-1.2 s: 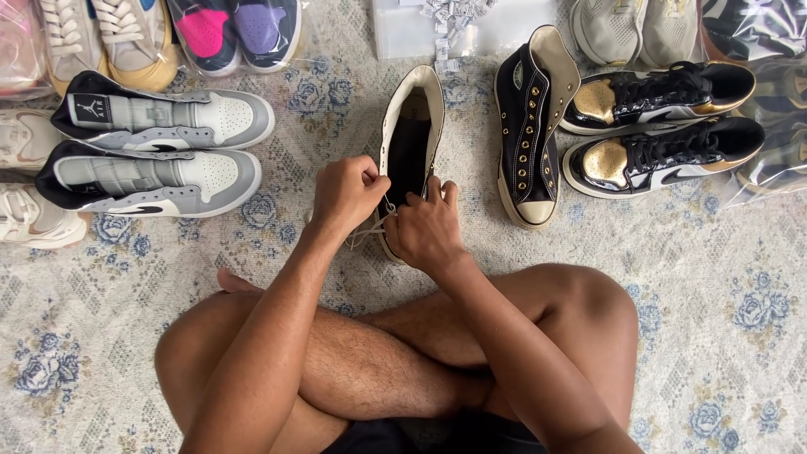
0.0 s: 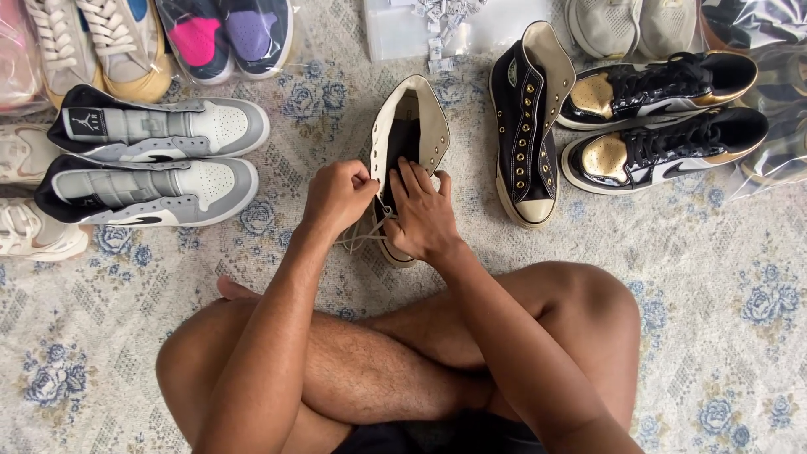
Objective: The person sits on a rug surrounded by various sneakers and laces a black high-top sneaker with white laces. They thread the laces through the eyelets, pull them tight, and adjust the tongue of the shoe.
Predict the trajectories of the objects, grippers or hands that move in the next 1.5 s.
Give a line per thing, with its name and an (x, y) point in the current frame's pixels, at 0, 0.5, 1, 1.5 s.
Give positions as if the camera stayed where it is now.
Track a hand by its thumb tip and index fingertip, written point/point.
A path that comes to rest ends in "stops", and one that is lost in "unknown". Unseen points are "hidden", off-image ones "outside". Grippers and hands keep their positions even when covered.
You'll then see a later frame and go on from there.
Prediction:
right hand: (395, 223)/(395, 172) (403, 220)/(385, 186) (407, 189)/(408, 187) (397, 198)/(398, 169)

